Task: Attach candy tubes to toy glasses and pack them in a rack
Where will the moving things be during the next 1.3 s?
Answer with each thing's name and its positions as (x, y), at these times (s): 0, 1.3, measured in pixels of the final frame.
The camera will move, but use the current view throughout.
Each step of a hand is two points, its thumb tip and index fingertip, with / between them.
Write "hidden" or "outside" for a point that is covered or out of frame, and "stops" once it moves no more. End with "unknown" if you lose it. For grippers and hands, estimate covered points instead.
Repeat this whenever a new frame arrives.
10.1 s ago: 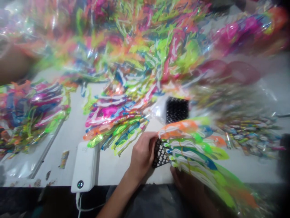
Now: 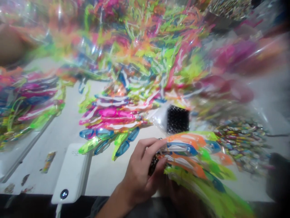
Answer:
left hand: (161, 159)/(165, 143) (154, 157)/(159, 149)

